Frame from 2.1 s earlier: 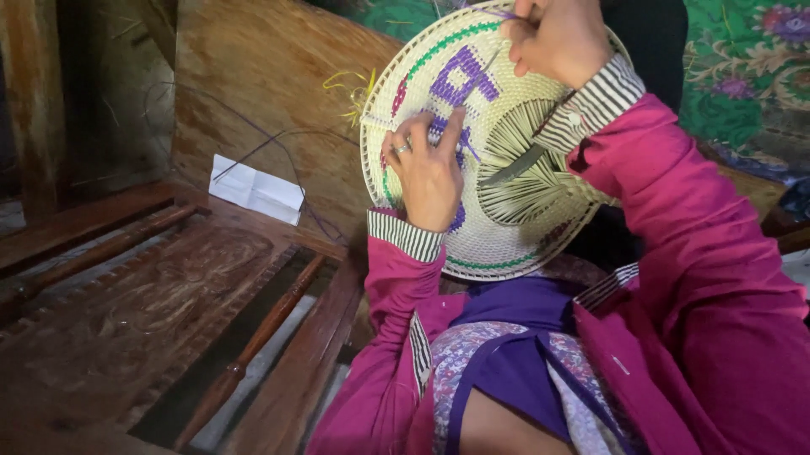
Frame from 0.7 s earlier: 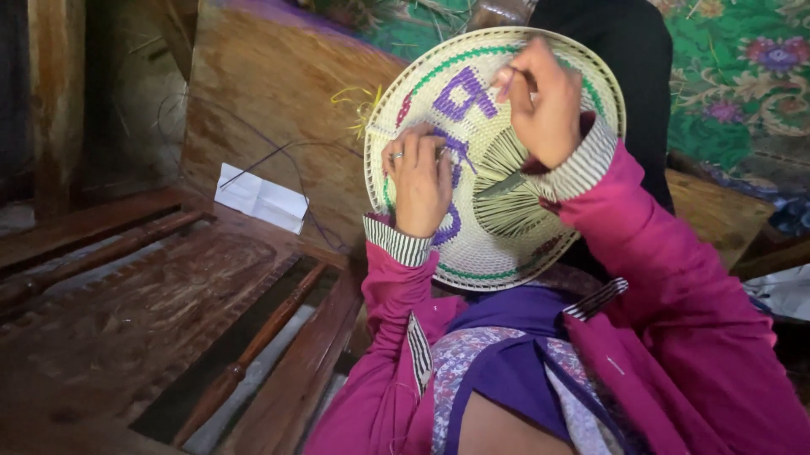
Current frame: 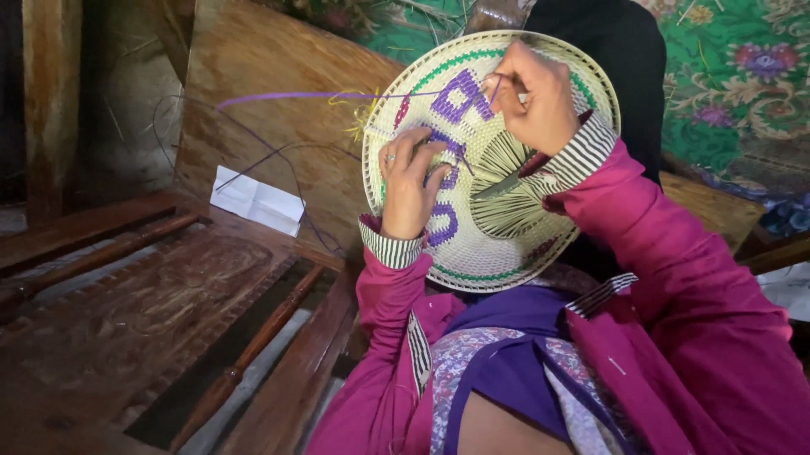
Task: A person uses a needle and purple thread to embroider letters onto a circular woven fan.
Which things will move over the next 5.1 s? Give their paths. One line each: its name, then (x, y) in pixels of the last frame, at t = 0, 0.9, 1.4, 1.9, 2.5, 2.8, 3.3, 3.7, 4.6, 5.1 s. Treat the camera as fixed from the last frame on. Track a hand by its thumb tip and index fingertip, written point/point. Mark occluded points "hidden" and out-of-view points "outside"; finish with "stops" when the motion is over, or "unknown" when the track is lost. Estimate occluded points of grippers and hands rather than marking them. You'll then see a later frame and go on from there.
circular woven fan: (491, 161) (490, 162) (482, 164) (480, 173) (489, 158) (485, 162) (484, 165) (477, 170) (483, 167) (474, 165)
purple thread: (342, 95) (371, 31) (484, 61) (468, 81) (480, 71) (488, 61) (485, 65) (484, 79) (498, 77) (508, 61)
long flat needle: hidden hidden hidden hidden hidden hidden hidden hidden (448, 151) (562, 52)
left hand: (450, 172)/(445, 148) (439, 168)/(452, 133) (436, 168)/(449, 137) (436, 168)/(434, 146) (448, 136)/(431, 125) (409, 170)/(399, 169) (420, 174)/(409, 174) (368, 270)/(362, 255) (455, 118)/(456, 116) (436, 151)/(439, 113)
right hand: (503, 82)/(501, 83) (493, 76)/(508, 86) (498, 77)/(512, 79) (488, 93)/(512, 90) (485, 77)/(487, 74) (476, 87)/(480, 86) (473, 97)/(473, 95) (471, 105)/(470, 89) (450, 176)/(446, 177) (501, 95)/(493, 88)

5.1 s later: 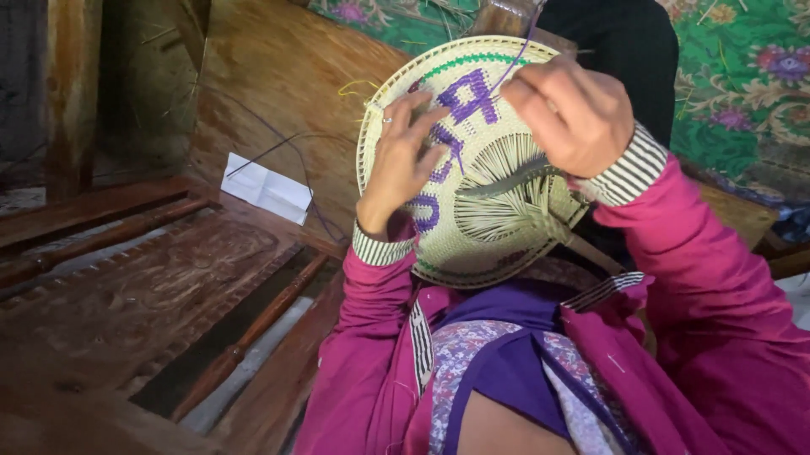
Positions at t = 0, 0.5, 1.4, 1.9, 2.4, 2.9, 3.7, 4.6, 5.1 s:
purple thread: (516, 59) (493, 102) (500, 72) (484, 86) (492, 129) (483, 92) (462, 109) (423, 89) (424, 86)
long flat needle: (570, 53) (395, 123) (432, 130) (455, 135) (485, 105) (477, 107) hidden (476, 101) (483, 95)
left hand: (441, 148)/(446, 110) (408, 168)/(404, 163) (433, 159)/(427, 137) (442, 139)/(427, 143) (430, 147)/(420, 152) (444, 140)/(432, 142) (443, 144)/(431, 139) (446, 146)/(450, 127) (445, 144)/(448, 126)
right hand: (508, 93)/(500, 86) (488, 93)/(486, 89) (499, 105)/(498, 103) (474, 114)/(464, 113) (534, 82)/(543, 81) (512, 88)/(517, 92) (503, 80)/(501, 82) (504, 85)/(507, 84) (522, 71)/(520, 72)

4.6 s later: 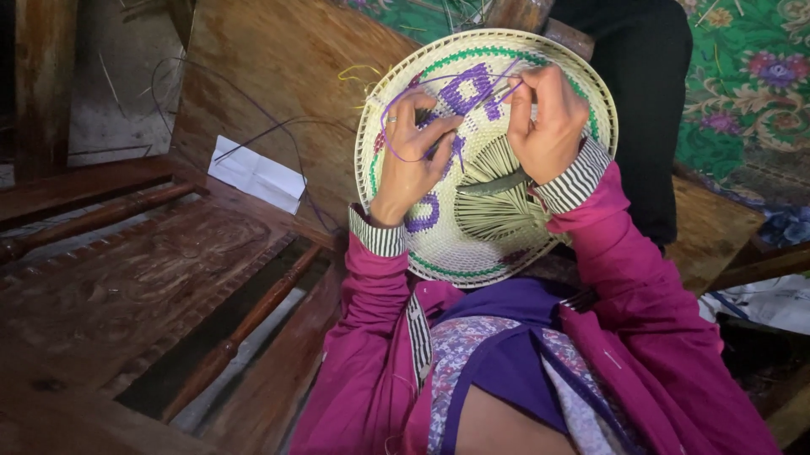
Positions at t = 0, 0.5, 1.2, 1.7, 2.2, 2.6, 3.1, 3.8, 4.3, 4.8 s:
purple thread: (437, 80) (436, 76) (463, 85) (433, 77) (414, 158) (482, 86) (434, 104) (448, 88) (447, 82) (426, 87)
right hand: (520, 82)/(524, 81) (538, 68)/(536, 70) (539, 61)/(545, 69) (522, 83)/(526, 86) (512, 73)/(509, 73) (520, 57)/(523, 68) (530, 85)/(532, 91) (548, 65)/(550, 66) (538, 68)/(541, 75) (519, 79)/(521, 81)

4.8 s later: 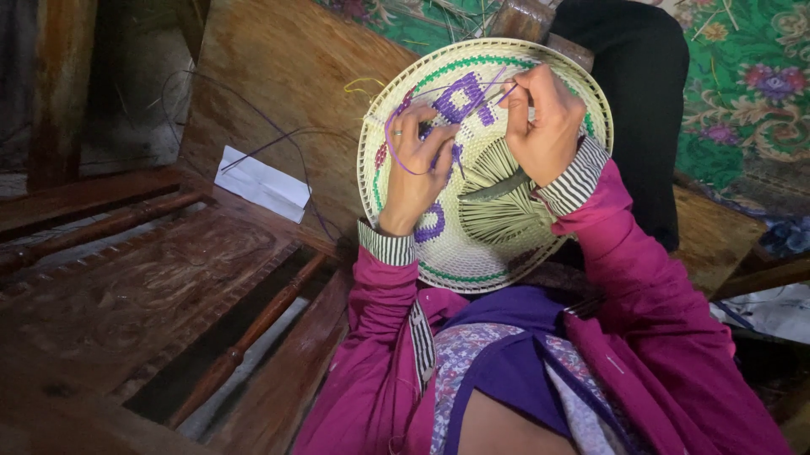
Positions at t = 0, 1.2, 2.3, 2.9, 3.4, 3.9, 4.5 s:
purple thread: (424, 94) (435, 54) (417, 55) (399, 81) (387, 100) (410, 172) (419, 38)
left hand: (454, 146)/(456, 131) (447, 153)/(456, 130) (441, 151)/(430, 141) (437, 145)/(429, 146) (437, 146)/(432, 139) stops
right hand: (513, 85)/(516, 86) (508, 64)/(507, 59) (510, 70)/(515, 74) (513, 77)/(513, 74) (507, 74)/(505, 67) (473, 99)/(476, 105) (496, 79)/(499, 78)

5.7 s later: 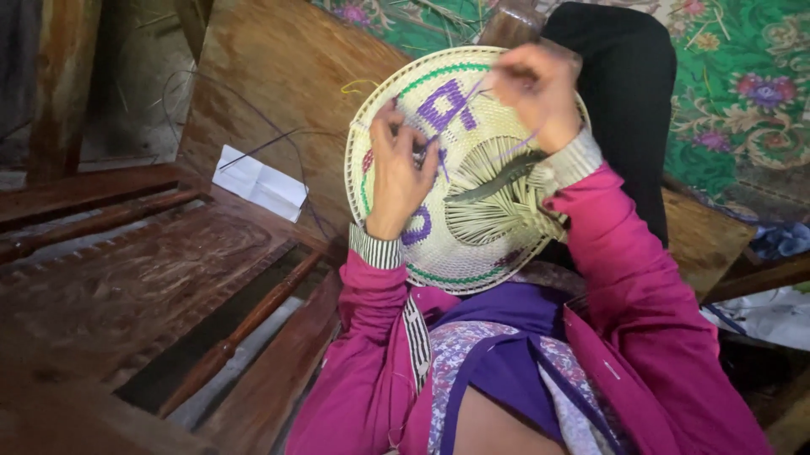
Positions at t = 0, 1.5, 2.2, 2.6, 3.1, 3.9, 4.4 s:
circular woven fan: (468, 169) (503, 157) stops
purple thread: (487, 86) (500, 119) (494, 87) (485, 81) (494, 125) (498, 121) (493, 128)
left hand: (435, 146)/(423, 145) (419, 158)/(431, 134) (459, 146)/(459, 134) (437, 167)/(437, 163) (431, 178)/(445, 141) (447, 157)/(444, 151) (433, 170)/(434, 162)
right hand: (492, 82)/(497, 66) (500, 99)/(502, 96) (490, 96)/(493, 92) (490, 100)/(492, 95) (490, 103)/(482, 98) (495, 98)/(487, 91) (496, 96)/(487, 92)

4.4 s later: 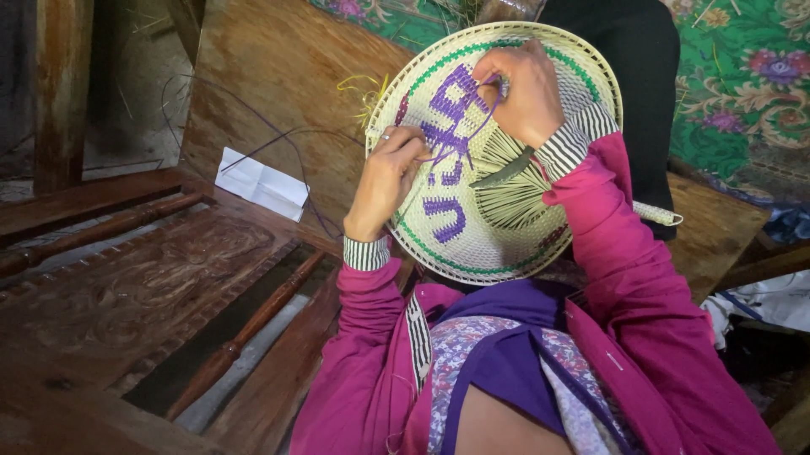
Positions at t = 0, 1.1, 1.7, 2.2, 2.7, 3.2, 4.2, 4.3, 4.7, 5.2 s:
circular woven fan: (494, 152) (496, 153) (492, 154) (494, 155) (496, 157) (497, 154) (490, 154) (471, 151) stops
purple thread: (486, 119) (486, 122) (469, 100) (451, 147) (433, 165) (425, 182) (418, 174) (408, 183) (378, 208) (364, 220)
long flat needle: (410, 202) (411, 204) (410, 237) (410, 266) (406, 247) (382, 251) (397, 256) (384, 279) (438, 185) (511, 59)
left hand: (425, 165)/(425, 158) (422, 170)/(421, 159) (437, 177)/(427, 170) (424, 295)/(415, 292) (415, 237)/(409, 231) (387, 268)/(374, 272) (395, 257)/(378, 265) (397, 228)/(372, 242) (443, 120)/(435, 152) (453, 151)/(460, 145)
right hand: (488, 86)/(478, 82) (491, 88)/(480, 84) (502, 93)/(480, 55) (503, 94)/(479, 54) (476, 94)/(480, 95) (471, 104)/(479, 91) (478, 103)/(481, 84) (473, 104)/(477, 92) (439, 175)/(430, 172) (496, 96)/(497, 100)

